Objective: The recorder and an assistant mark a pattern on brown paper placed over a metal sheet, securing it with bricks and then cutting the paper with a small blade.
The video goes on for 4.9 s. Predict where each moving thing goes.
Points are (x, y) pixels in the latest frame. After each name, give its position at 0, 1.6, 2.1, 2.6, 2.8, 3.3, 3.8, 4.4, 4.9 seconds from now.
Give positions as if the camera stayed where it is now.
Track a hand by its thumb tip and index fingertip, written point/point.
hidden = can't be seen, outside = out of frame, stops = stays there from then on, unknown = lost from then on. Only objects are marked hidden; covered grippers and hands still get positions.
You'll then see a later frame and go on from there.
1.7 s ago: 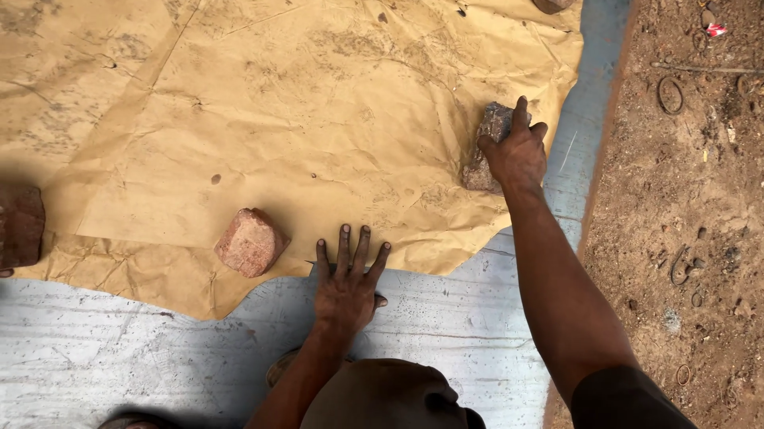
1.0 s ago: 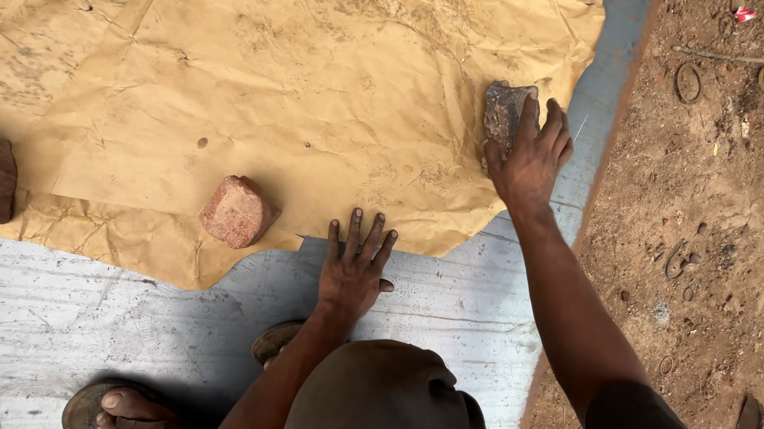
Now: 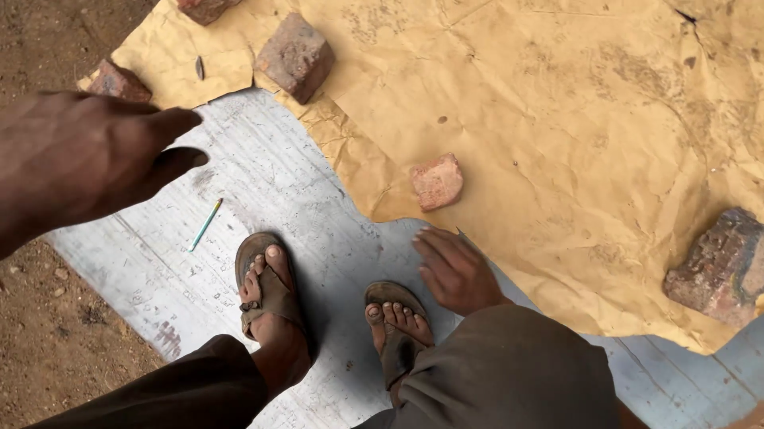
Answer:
small piece of marking chalk: (199, 68) (199, 68) (199, 68) (199, 68) (199, 68) (229, 86) (259, 105) (301, 161) (305, 162)
right hand: (426, 267)/(423, 239) (355, 217)/(356, 174) (356, 221)/(359, 171) (353, 224)/(360, 176) (360, 222)/(364, 183) (353, 212)/(360, 181) (210, 100)/(222, 93) (273, 155)/(271, 154) (278, 157)/(278, 156)

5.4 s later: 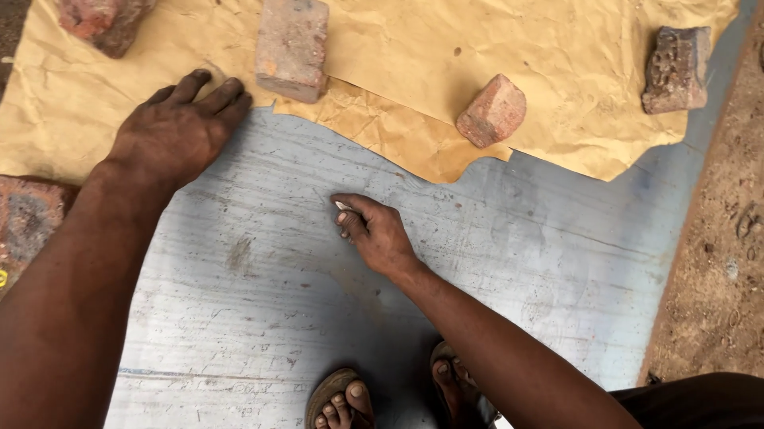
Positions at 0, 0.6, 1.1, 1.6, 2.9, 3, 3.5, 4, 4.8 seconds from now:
small piece of marking chalk: (343, 206) (391, 173) (346, 157) (146, 260) (118, 280) stops
left hand: (188, 139)/(243, 96) (267, 137)/(267, 100) (330, 181)/(304, 132) (122, 312)/(73, 298) (122, 315)/(76, 298) (122, 314)/(78, 296) (136, 311)/(88, 288) stops
right hand: (338, 214)/(334, 201) (396, 179)/(395, 169) (350, 164)/(346, 149) (135, 275)/(135, 263) (106, 290)/(110, 276) stops

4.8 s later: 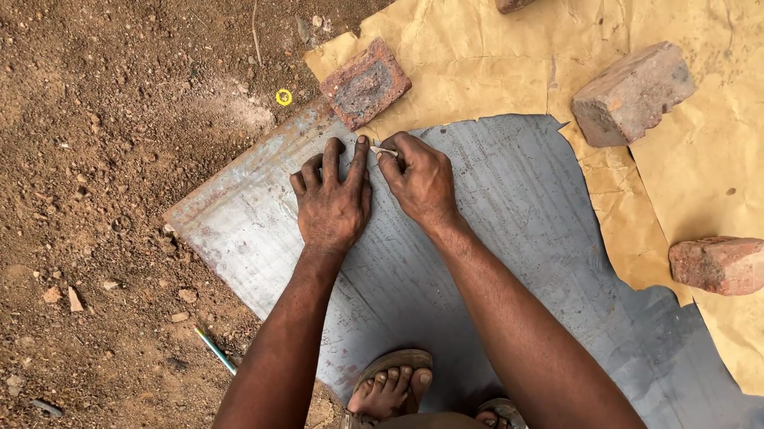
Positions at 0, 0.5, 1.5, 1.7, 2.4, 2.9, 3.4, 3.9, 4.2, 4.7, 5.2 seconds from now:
small piece of marking chalk: (384, 150) (392, 180) (328, 113) (330, 111) hidden hidden hidden hidden (365, 150) (388, 244) (275, 299)
left hand: (367, 181)/(362, 141) (372, 181)/(367, 178) (325, 116)/(326, 112) (325, 116)/(328, 113) (330, 118)/(331, 115) (342, 129)/(343, 128) (357, 141)/(353, 135) (365, 149)/(360, 145) (361, 158)/(361, 151) (385, 256)/(387, 239) (286, 289)/(288, 277)
right hand: (382, 153)/(387, 149) (396, 187)/(398, 180) (393, 172)/(368, 122) (392, 164)/(369, 120) (390, 148)/(364, 119) (391, 142)/(364, 116) (397, 136)/(367, 110) (395, 129)/(368, 106) (401, 135)/(368, 108) (388, 258)/(384, 238) (410, 298)/(402, 280)

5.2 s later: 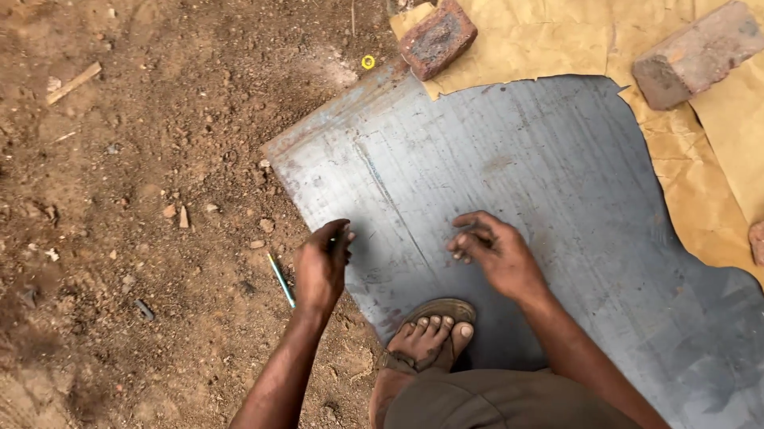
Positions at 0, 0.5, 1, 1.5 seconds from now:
small piece of marking chalk: (333, 241) (371, 260) (416, 283) (612, 373)
left hand: (344, 232)/(345, 224) (302, 272)/(313, 261) (411, 288)/(417, 280) (622, 378)/(629, 329)
right hand: (457, 240)/(449, 226) (480, 247)/(478, 238) (509, 283)/(502, 261) (611, 384)/(603, 362)

